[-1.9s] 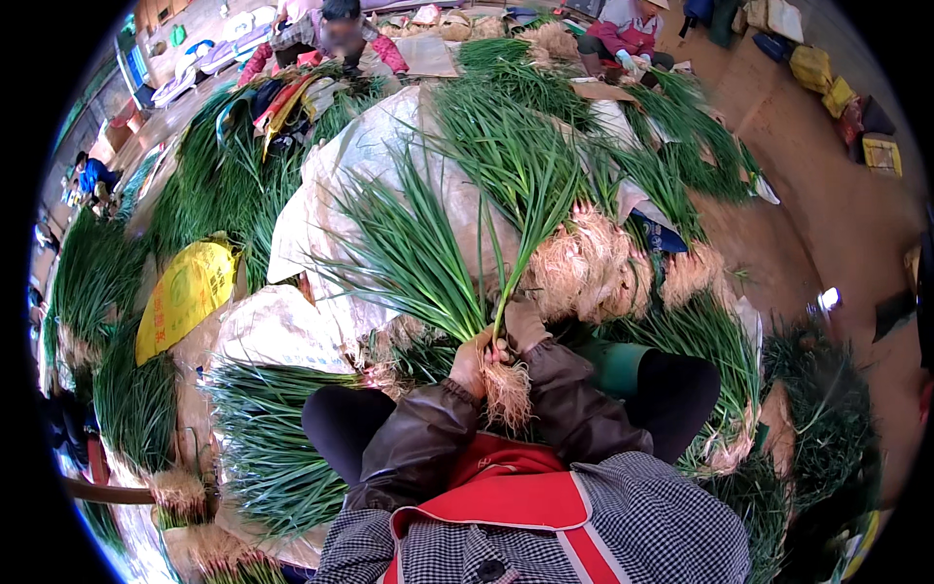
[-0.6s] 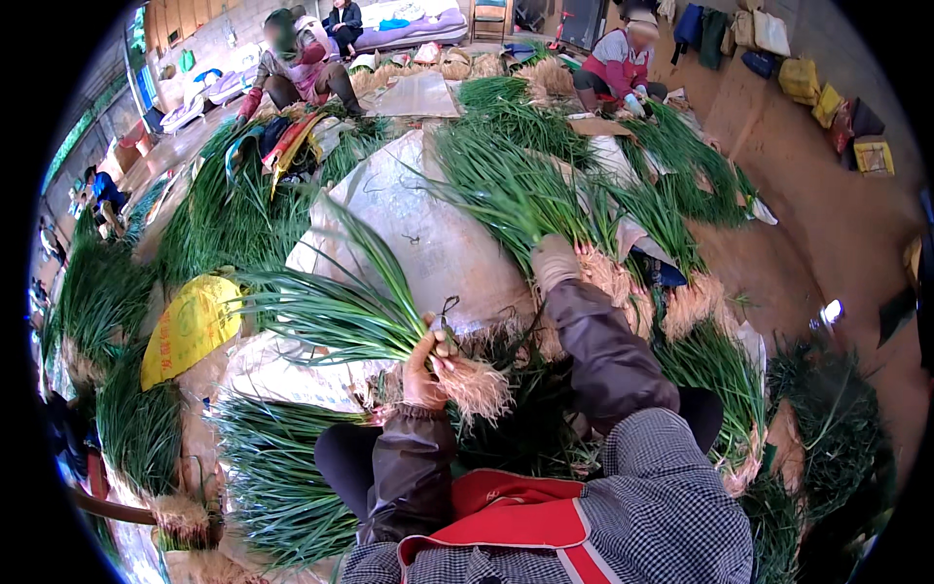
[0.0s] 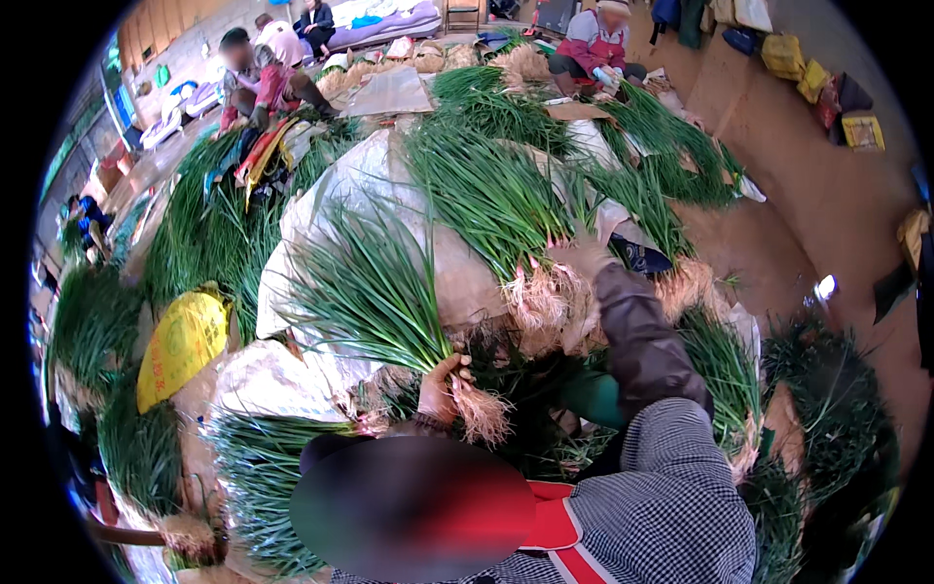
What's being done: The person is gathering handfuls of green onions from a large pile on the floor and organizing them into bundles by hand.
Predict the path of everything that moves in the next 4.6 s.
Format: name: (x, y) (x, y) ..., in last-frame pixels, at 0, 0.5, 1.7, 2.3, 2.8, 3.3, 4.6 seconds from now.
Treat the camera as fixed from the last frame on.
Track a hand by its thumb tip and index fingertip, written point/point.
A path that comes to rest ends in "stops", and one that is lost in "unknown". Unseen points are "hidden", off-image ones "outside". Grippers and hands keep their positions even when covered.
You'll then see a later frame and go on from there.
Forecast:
large bunch of green onions: (401, 324) (374, 320) (390, 333) (380, 332) (403, 334) (354, 347) (402, 336)
handful of loose green onions: (514, 204) (493, 147) (443, 233) hidden hidden hidden hidden
left hand: (460, 356)/(466, 349) (419, 346)/(428, 345) (439, 354)/(445, 356) (437, 354)/(444, 354) (455, 361)/(465, 360) (404, 350)/(415, 347) (454, 370)/(461, 373)
right hand: (566, 247)/(591, 220) (530, 192)/(526, 168) (441, 292)/(475, 250) (505, 245)/(524, 251) (450, 331)/(450, 318) (498, 299)/(518, 304) (448, 332)/(458, 286)

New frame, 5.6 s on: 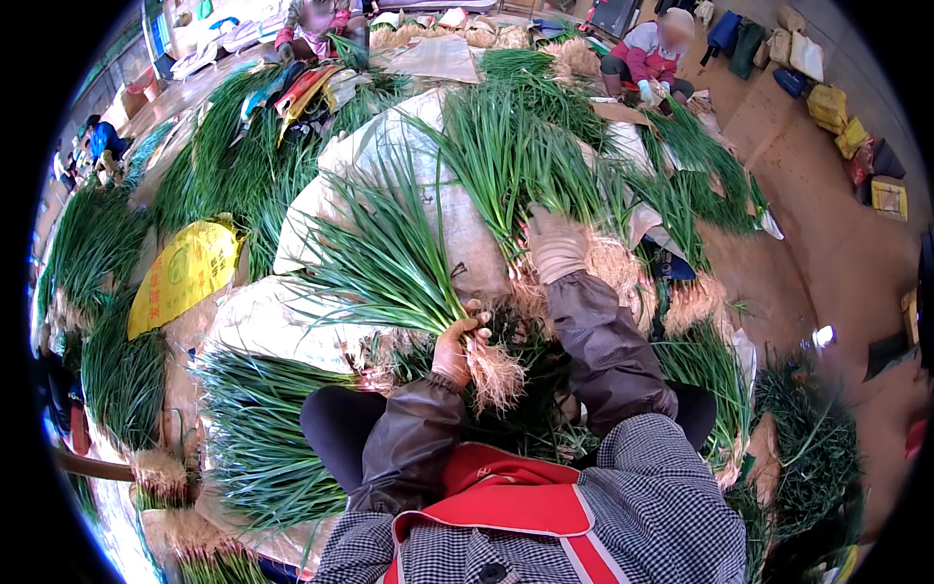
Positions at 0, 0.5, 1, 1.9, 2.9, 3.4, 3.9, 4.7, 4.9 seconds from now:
large bunch of green onions: (413, 289) (408, 288) (406, 293) (404, 290) (423, 297) (429, 301) (415, 294) (413, 296) (408, 293)
left hand: (473, 322)/(476, 306) (466, 319)/(470, 306) (468, 322)/(473, 315) (465, 318)/(479, 310) (476, 327)/(474, 340) (489, 336)/(504, 321) (481, 317)/(484, 298) (464, 331)/(475, 339) (461, 328)/(475, 328)
right hand: (529, 225)/(542, 211) (510, 218)/(513, 196) (512, 224)/(527, 226) (536, 226)/(537, 222) (495, 309)/(491, 303) (515, 325)/(520, 326) (524, 248)/(534, 248) (482, 311)/(485, 305) (492, 315)/(507, 302)

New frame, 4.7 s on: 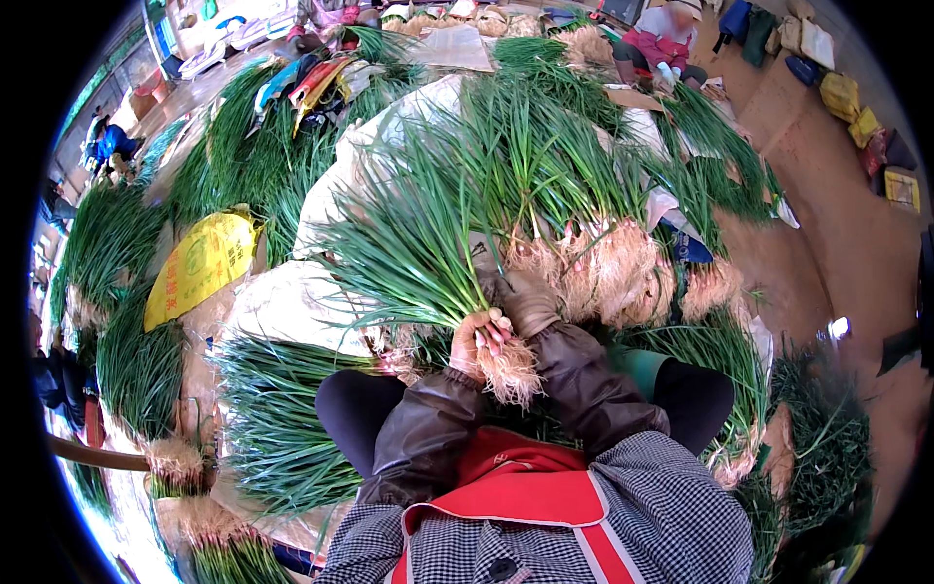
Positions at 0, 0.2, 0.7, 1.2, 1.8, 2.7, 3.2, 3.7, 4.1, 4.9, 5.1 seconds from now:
large bunch of green onions: (435, 277) (429, 274) (426, 269) (439, 263) (439, 270) (451, 268) (451, 274) (446, 273) (464, 272) (460, 274) (469, 274)
handful of thin green onions: hidden hidden (478, 193) (752, 222) hidden hidden hidden hidden hidden hidden hidden
handful of thin green onions: hidden hidden hidden hidden hidden hidden (520, 210) (569, 194) (799, 301) hidden hidden
left hand: (485, 312)/(496, 320) (482, 308)/(496, 309) (477, 304)/(486, 307) (478, 302)/(483, 312) (486, 316)/(497, 317) (505, 315)/(515, 317) (523, 311)/(532, 319) (523, 311)/(533, 309) (536, 314)/(547, 310) (533, 321)/(546, 318) (534, 320)/(551, 319)
right hand: (502, 294)/(505, 288) (513, 297)/(528, 285) (494, 226)/(501, 217) (774, 294)/(781, 269) (602, 231)/(621, 214) (586, 212)/(593, 213) (536, 276)/(543, 274) (635, 258)/(645, 261) (799, 321)/(798, 320) (569, 308)/(561, 310) (552, 328)/(550, 325)

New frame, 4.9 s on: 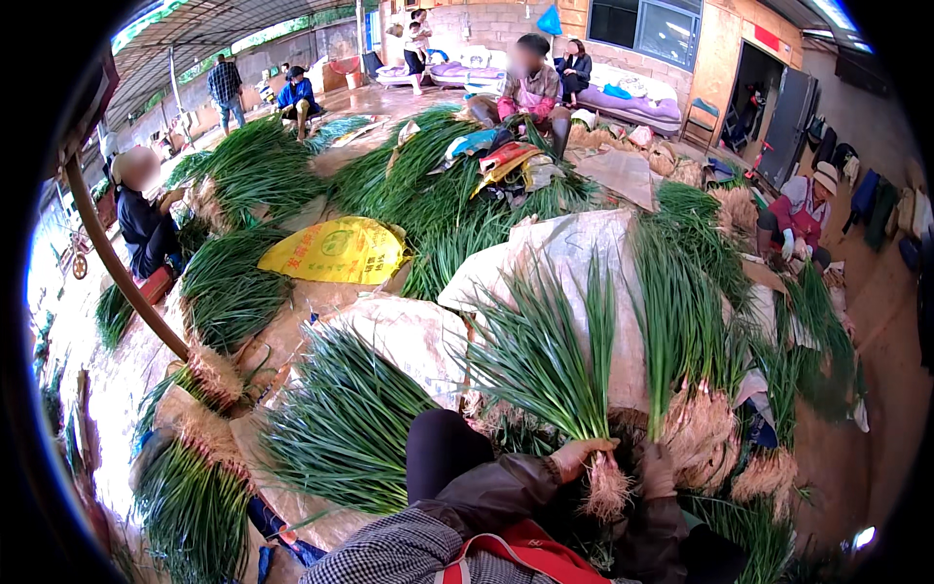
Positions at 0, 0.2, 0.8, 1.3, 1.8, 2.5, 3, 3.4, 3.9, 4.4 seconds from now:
large bunch of green onions: (569, 383) (575, 386) (577, 385) (574, 388) (572, 388) (564, 381) (577, 387) (592, 379) (557, 369) (555, 362)
left hand: (609, 445)/(620, 447) (611, 444)/(623, 450) (606, 447)/(607, 457) (606, 448)/(608, 461) (608, 451)/(610, 460) (593, 438)/(587, 448) (594, 440)/(585, 450) (600, 443)/(600, 451) (605, 432)/(621, 428) (599, 431)/(615, 426)
right hand: (641, 447)/(634, 447) (620, 458)/(619, 455) (625, 416)/(636, 416) (625, 405)/(633, 404) (616, 408)/(627, 402) (600, 452)/(594, 450) (625, 407)/(619, 418) (591, 466)/(592, 467) (678, 389)/(692, 387) (717, 367)/(725, 363)

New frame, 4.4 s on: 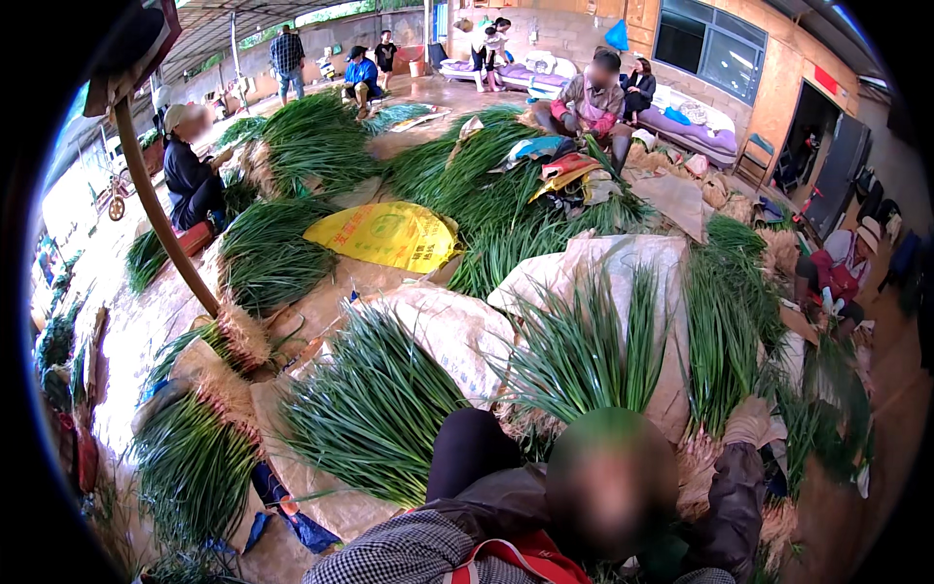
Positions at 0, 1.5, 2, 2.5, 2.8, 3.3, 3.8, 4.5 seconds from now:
large bunch of green onions: (598, 380) (627, 413) (608, 400) (614, 408) (603, 401) (605, 399) (614, 399) (612, 399)
left hand: (629, 454)/(644, 452) (637, 477)/(641, 485) (624, 447)/(627, 455) (625, 457)/(637, 465) (622, 462)/(624, 469) (621, 461)/(625, 469) (621, 456)/(630, 454) (620, 457)/(627, 459)
right hand: (748, 409)/(756, 406) (642, 466)/(645, 467) (671, 452)/(675, 458) (633, 480)/(638, 475) (638, 438)/(641, 442) (630, 451)/(637, 453) (661, 471)/(662, 477) (729, 473)/(728, 476)

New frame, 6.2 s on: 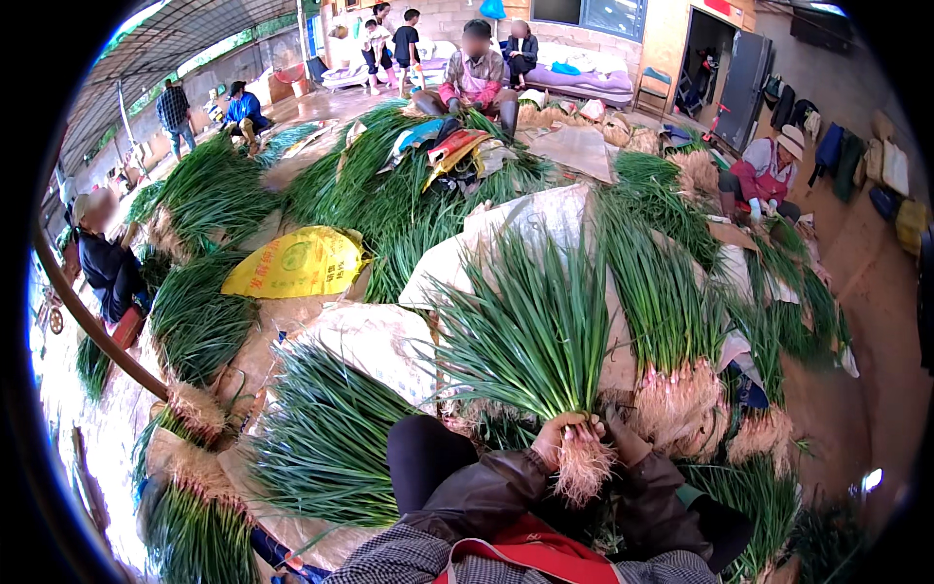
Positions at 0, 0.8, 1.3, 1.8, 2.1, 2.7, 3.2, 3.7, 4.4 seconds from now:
left hand: (577, 420)/(592, 421) (562, 420)/(555, 442) (573, 425)/(587, 429) (573, 433)/(589, 429) (580, 437)/(585, 450) (578, 440)/(596, 442) (560, 412)/(575, 407) (560, 419)/(572, 417) (569, 423)/(589, 418)
right hand: (605, 405)/(590, 424) (600, 394)/(598, 376) (573, 488)/(581, 486) (615, 411)/(618, 409) (595, 412)/(598, 418) (602, 454)/(601, 445) (636, 437)/(627, 439) (577, 436)/(588, 435) (656, 354)/(660, 358)

